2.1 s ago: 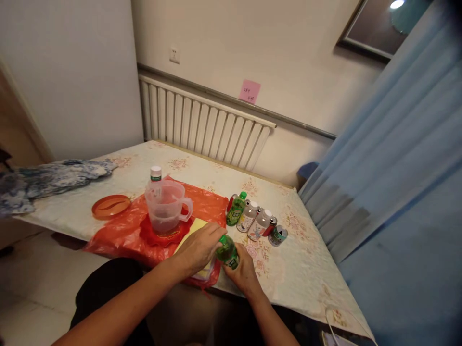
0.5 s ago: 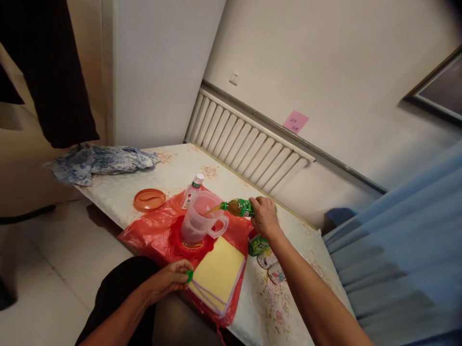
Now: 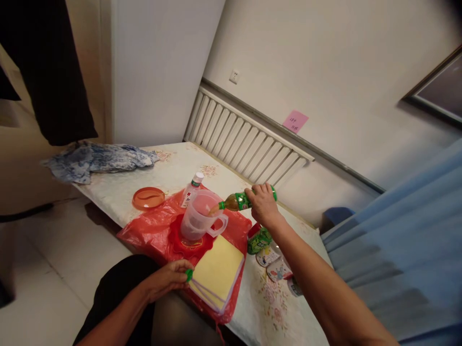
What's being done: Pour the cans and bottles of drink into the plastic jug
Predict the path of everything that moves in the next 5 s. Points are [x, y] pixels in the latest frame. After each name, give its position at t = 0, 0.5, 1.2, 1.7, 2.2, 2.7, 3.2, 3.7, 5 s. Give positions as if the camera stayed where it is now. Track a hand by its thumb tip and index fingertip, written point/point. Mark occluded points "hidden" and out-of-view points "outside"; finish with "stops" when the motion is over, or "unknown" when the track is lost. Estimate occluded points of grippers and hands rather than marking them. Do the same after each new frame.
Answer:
green tea bottle: [246, 199] [245, 195] [242, 195] [244, 201] [245, 232] [245, 277] [247, 281] [250, 287] hidden
green bottle cap: [189, 275] [189, 275] [190, 275] [189, 278] [209, 257] [236, 260] [242, 271] [248, 272] hidden
left hand: [189, 279]/[193, 271] [189, 279]/[193, 272] [189, 275]/[192, 272] [187, 276]/[191, 271] [208, 255]/[206, 252] [223, 255]/[226, 245] [228, 264]/[232, 255] [233, 266]/[238, 256] unknown
right hand: [254, 202]/[245, 191] [244, 198]/[241, 189] [238, 195]/[236, 190] [248, 202]/[241, 193] [243, 241]/[239, 228] [240, 287]/[238, 263] [243, 292]/[240, 268] [241, 295]/[239, 272] unknown

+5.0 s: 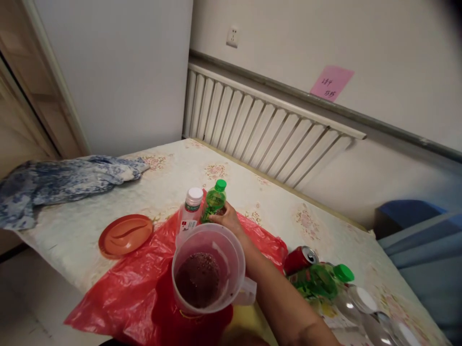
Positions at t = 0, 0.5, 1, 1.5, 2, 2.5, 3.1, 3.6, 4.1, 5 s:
clear bottle with white and pink label: [370, 339] [370, 339] [370, 339] [370, 339] [371, 332] [373, 339] outside outside outside [290, 275]
white bottle cap: [406, 333] [406, 333] [406, 333] [406, 333] [408, 329] [412, 337] [300, 331] [275, 345] outside outside

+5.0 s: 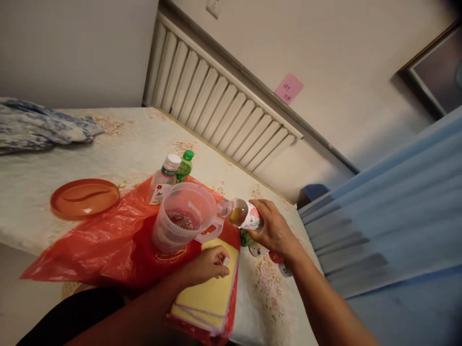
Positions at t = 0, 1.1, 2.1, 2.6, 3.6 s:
clear bottle with white and pink label: [244, 214] [231, 197] [230, 196] [249, 242] [241, 270]
white bottle cap: [226, 260] [224, 267] [224, 265] [223, 255] [227, 248]
left hand: [227, 273]/[226, 263] [223, 280]/[231, 266] [225, 277]/[233, 264] [226, 251]/[231, 250] [230, 253]/[232, 243]
right hand: [253, 227]/[247, 203] [245, 195]/[232, 184] [245, 197]/[229, 184] [251, 257]/[247, 235] [239, 284]/[238, 267]

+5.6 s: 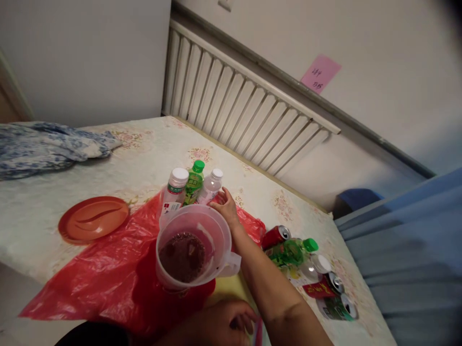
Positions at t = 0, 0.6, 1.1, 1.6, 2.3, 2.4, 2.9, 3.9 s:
clear bottle with white and yellow label: [305, 270] [305, 270] [305, 275] [302, 299] outside outside outside [273, 264]
white bottle cap: [323, 263] [323, 263] [324, 263] [317, 280] [259, 326] [256, 327] [255, 340] [241, 321]
left hand: outside/[259, 328] outside/[259, 328] outside/[260, 328] [255, 321]/[260, 302] [260, 319]/[265, 303] [258, 319]/[257, 306] [256, 329]/[266, 314] [249, 318]/[243, 313]
right hand: [211, 204]/[222, 188] [290, 293]/[297, 287] [288, 269]/[299, 268] [287, 296]/[297, 291] outside/[269, 326] outside/[268, 325] outside/[269, 329] [286, 269]/[279, 236]

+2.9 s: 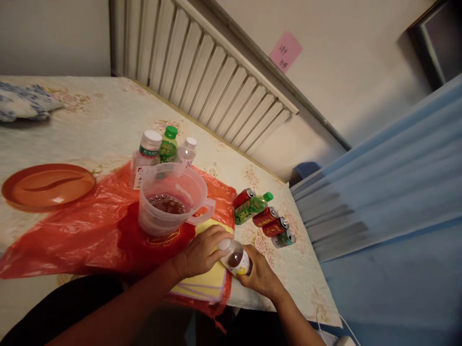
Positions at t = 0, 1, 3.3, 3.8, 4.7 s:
clear bottle with white and yellow label: [237, 259] [238, 196] hidden [240, 250] [236, 247]
white bottle cap: [224, 246] [215, 244] [218, 238] [219, 238] [224, 232]
left hand: [226, 250]/[233, 241] [221, 249]/[217, 247] [219, 248]/[223, 237] [224, 245]/[226, 235] [222, 246]/[225, 222]
right hand: [240, 272]/[236, 254] [247, 208]/[243, 185] unknown

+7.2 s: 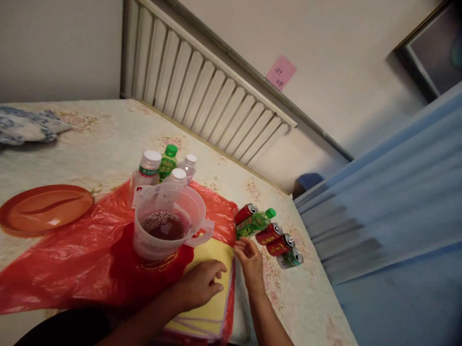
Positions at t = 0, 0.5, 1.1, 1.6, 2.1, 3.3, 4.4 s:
green tea bottle: [253, 224] [255, 226] [249, 248] [240, 275] [240, 276] [244, 231] [223, 200]
green bottle cap: [271, 213] [271, 214] [244, 229] [222, 266] [219, 269] [214, 271] [209, 274]
left hand: [218, 288]/[227, 277] [217, 286]/[226, 275] [222, 266]/[224, 243] [223, 267]/[229, 261] [223, 273]/[227, 253] [220, 270]/[220, 271] [218, 274]/[218, 273]
right hand: [232, 247]/[236, 236] [244, 227]/[252, 228] [245, 256]/[248, 243] [243, 281]/[242, 263] [246, 283]/[243, 263] [252, 238]/[249, 216] [246, 192]/[234, 178]

